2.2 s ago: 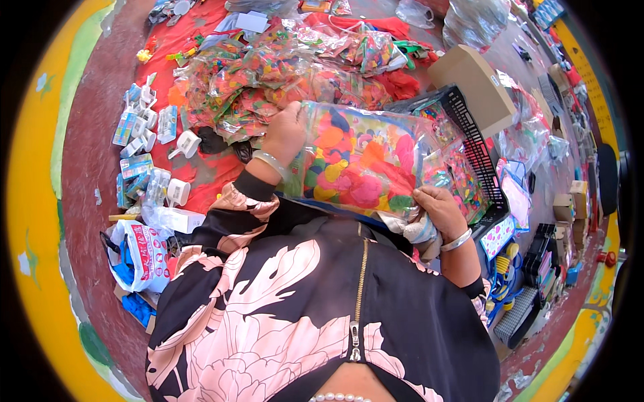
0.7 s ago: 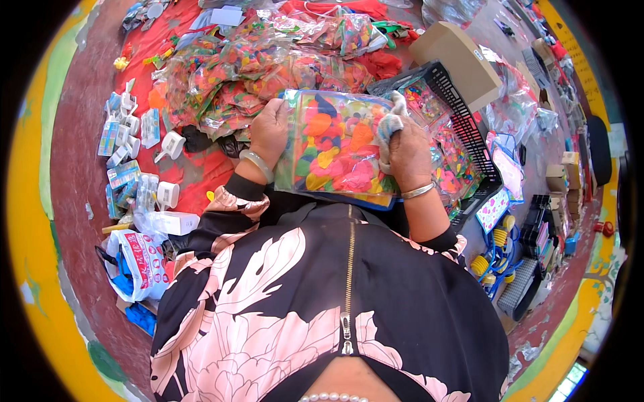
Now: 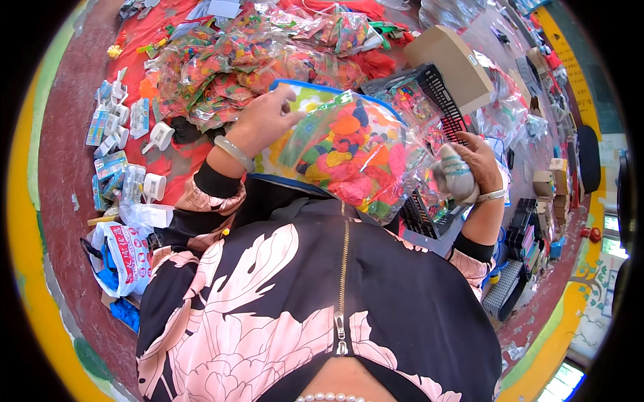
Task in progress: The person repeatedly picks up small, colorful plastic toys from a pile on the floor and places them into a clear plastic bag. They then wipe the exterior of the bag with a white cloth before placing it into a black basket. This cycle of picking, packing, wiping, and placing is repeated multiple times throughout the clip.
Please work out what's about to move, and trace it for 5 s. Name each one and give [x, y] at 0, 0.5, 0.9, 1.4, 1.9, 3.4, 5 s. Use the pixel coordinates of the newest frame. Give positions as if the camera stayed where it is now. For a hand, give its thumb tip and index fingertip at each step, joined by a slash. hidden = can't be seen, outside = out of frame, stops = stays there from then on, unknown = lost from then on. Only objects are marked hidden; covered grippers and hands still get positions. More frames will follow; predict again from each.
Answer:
clear bag of colorful balloons: [352, 156] [359, 155] [363, 71] [338, 134] [340, 127] [329, 137] [427, 178]
white cloth with blue stripes: [453, 174] [443, 183] [466, 150] [486, 174] [287, 102] [403, 132] [457, 204]
left hand: [300, 110]/[292, 101] [340, 106]/[341, 90] [282, 69]/[291, 59] [272, 156]/[282, 152] [270, 158]/[280, 152] [263, 156]/[275, 156] [258, 148]/[274, 137]
right hand: [453, 141]/[453, 138] [431, 159]/[426, 160] [476, 133]/[478, 124] [495, 150]/[496, 153] [283, 147]/[280, 116] [394, 104]/[395, 105] [463, 186]/[462, 184]

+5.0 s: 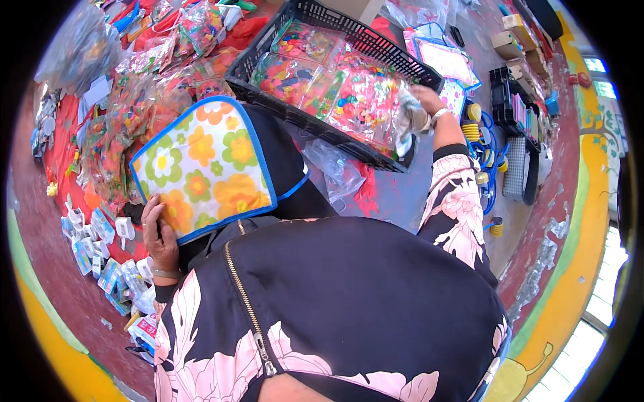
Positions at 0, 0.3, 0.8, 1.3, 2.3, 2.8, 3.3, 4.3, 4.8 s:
clear bag of colorful balloons: [364, 109] [361, 117] [358, 112] [299, 139] stops
clear balloon bag with green header: hidden hidden hidden hidden hidden [140, 181] [150, 164] [161, 218] [85, 242]
white cloth with blue stripes: [411, 119] [410, 146] [383, 141] [385, 141] [188, 141] [209, 122] [215, 114] [182, 139] [194, 166]
left hand: [160, 223]/[162, 207] [160, 222]/[162, 205] [160, 229]/[163, 214] [164, 228]/[162, 210] [143, 212]/[143, 205] [137, 194]/[137, 192] [137, 186]/[137, 180] [154, 233]/[154, 234] [77, 266]/[68, 247]
right hand: [406, 96]/[405, 95] [413, 128]/[413, 129] [386, 131]/[390, 133] [378, 123]/[381, 123] [216, 162]/[201, 157] [229, 148]/[218, 143] [229, 145]/[223, 140] [202, 161]/[193, 155] [192, 133]/[172, 129]

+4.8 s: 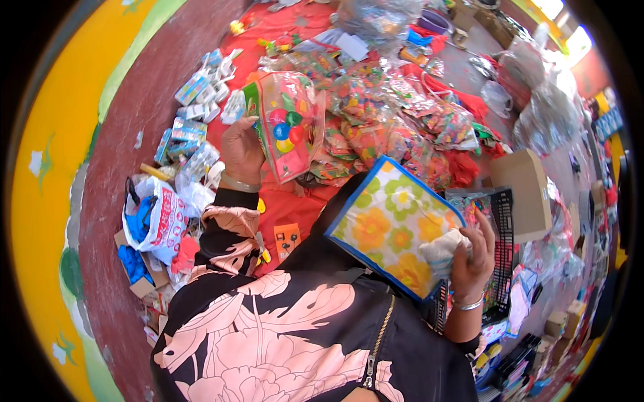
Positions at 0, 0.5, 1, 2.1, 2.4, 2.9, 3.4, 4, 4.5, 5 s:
clear balloon bag with green header: [285, 126] [429, 210] [437, 232] [420, 243] [414, 240] [420, 226] [409, 218] [397, 229] [393, 223] [404, 232]
white cloth with blue stripes: [443, 251] [441, 283] [459, 308] [457, 309] [442, 277] [457, 262] [413, 273] [430, 300] [430, 261] [453, 277]
left hand: [252, 119]/[263, 96] [437, 186]/[461, 139] [407, 165]/[422, 129] [383, 174]/[395, 176] [396, 210]/[408, 205] [386, 182]/[395, 176] [378, 149]/[397, 160] [386, 166]/[389, 168] [386, 172]/[388, 173] [395, 181]/[393, 179]
right hand: [463, 240]/[465, 227] [448, 232]/[437, 219] [472, 272]/[477, 251] [476, 274]/[475, 249] [467, 244]/[469, 241] [485, 238]/[484, 228] [436, 234]/[429, 224] [439, 267]/[436, 264] [442, 227]/[454, 230] [465, 244]/[463, 247]

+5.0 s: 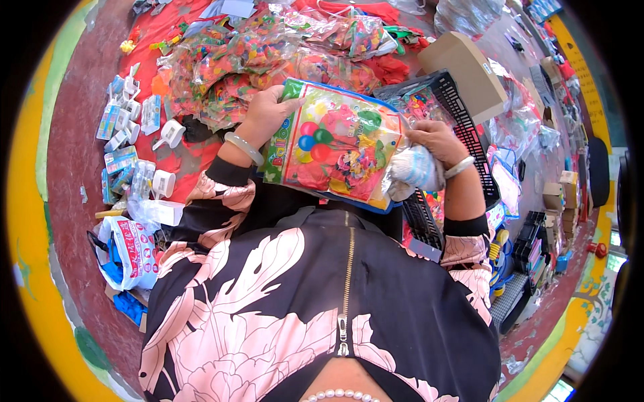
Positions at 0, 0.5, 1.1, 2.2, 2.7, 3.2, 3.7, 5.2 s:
clear balloon bag with green header: [335, 144] [326, 156] [332, 144] [337, 145] [335, 149] [373, 82] [337, 145] [338, 146]
white cloth with blue stripes: [413, 171] [300, 106] [307, 129] [449, 154] [428, 150] [501, 169] [440, 194] [421, 185]
left hand: [301, 98]/[301, 98] [284, 106]/[294, 104] [285, 110]/[289, 114] [287, 110]/[284, 117] [291, 103]/[296, 101] [254, 71]/[262, 55] [257, 150]/[274, 146] [283, 134]/[284, 120]
right hand: [409, 132]/[409, 136] [320, 120]/[314, 107] [307, 169]/[302, 140] [458, 136]/[453, 125] [400, 132]/[395, 124] [503, 134]/[513, 138] [441, 164]/[448, 163] [434, 185]/[432, 184]

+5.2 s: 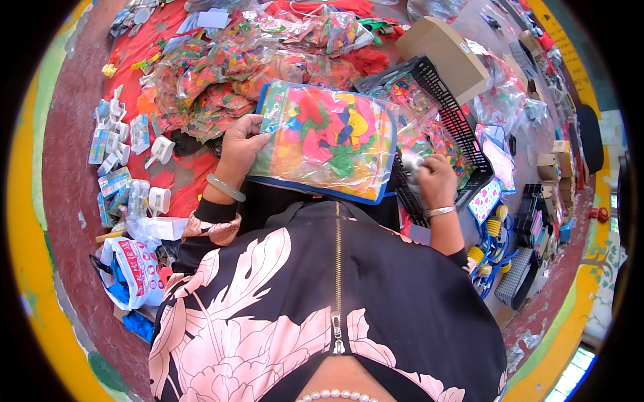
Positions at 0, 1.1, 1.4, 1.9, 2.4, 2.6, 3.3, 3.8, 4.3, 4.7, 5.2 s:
clear balloon bag with green header: [324, 139] [329, 138] [330, 137] [336, 146] [329, 147] [332, 148] [482, 120] [417, 109] [406, 114] stops
white cloth with blue stripes: [412, 168] [396, 179] [394, 180] [407, 147] [389, 157] [388, 167] [499, 154] [443, 126] [429, 148] [343, 93] [336, 115]
left hand: [269, 134]/[269, 120] [265, 135]/[266, 121] [263, 137]/[270, 125] [278, 157]/[291, 150] [270, 155]/[284, 147] [271, 148]/[284, 138] [280, 131]/[287, 123] [274, 130]/[281, 122] [281, 129]/[286, 122] [293, 133]/[298, 126] [201, 139]/[204, 134]
right hand: [424, 166]/[422, 165] [393, 147]/[398, 151] [393, 150]/[399, 150] [392, 118]/[385, 102] [375, 131]/[379, 132] [378, 139]/[379, 142] [507, 117]/[503, 114] [450, 103]/[447, 104] [433, 125]/[428, 129] [361, 125]/[354, 106] [353, 148]/[341, 133]

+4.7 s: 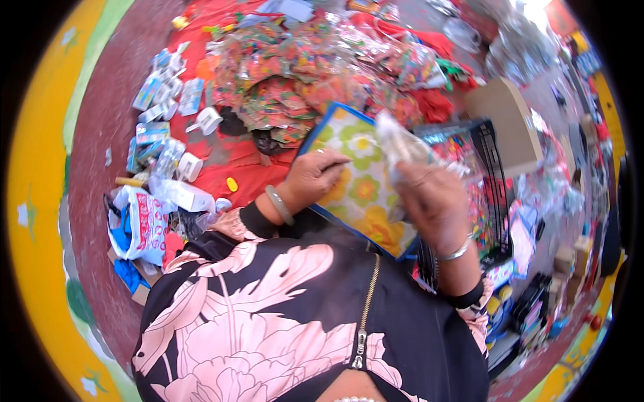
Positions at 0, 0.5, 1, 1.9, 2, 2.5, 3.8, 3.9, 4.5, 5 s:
dusty clear bag of colorful balloons: hidden [279, 131] [286, 136] [276, 127] [272, 126] [227, 79] [347, 168] [351, 168] [367, 174] [357, 175]
white cloth with blue stripes: [402, 151] [388, 164] [403, 167] [386, 156] [386, 155] [404, 164] [432, 179] [429, 178] [320, 142] [400, 149]
left hand: [340, 167]/[347, 161] [249, 130]/[253, 126] [260, 142]/[257, 146] [252, 129]/[253, 129] [247, 126]/[248, 127] [175, 71]/[187, 62] [293, 176]/[296, 165] [298, 168]/[302, 160] [306, 174]/[314, 159] [305, 177]/[316, 166]
right hand: [408, 189]/[409, 168] [392, 202]/[386, 185] [399, 201]/[400, 188] [384, 197]/[382, 174] [383, 196]/[381, 173] [406, 189]/[406, 173] [435, 162]/[429, 157] [432, 163]/[427, 158] [322, 179]/[321, 156] [384, 173]/[389, 149]

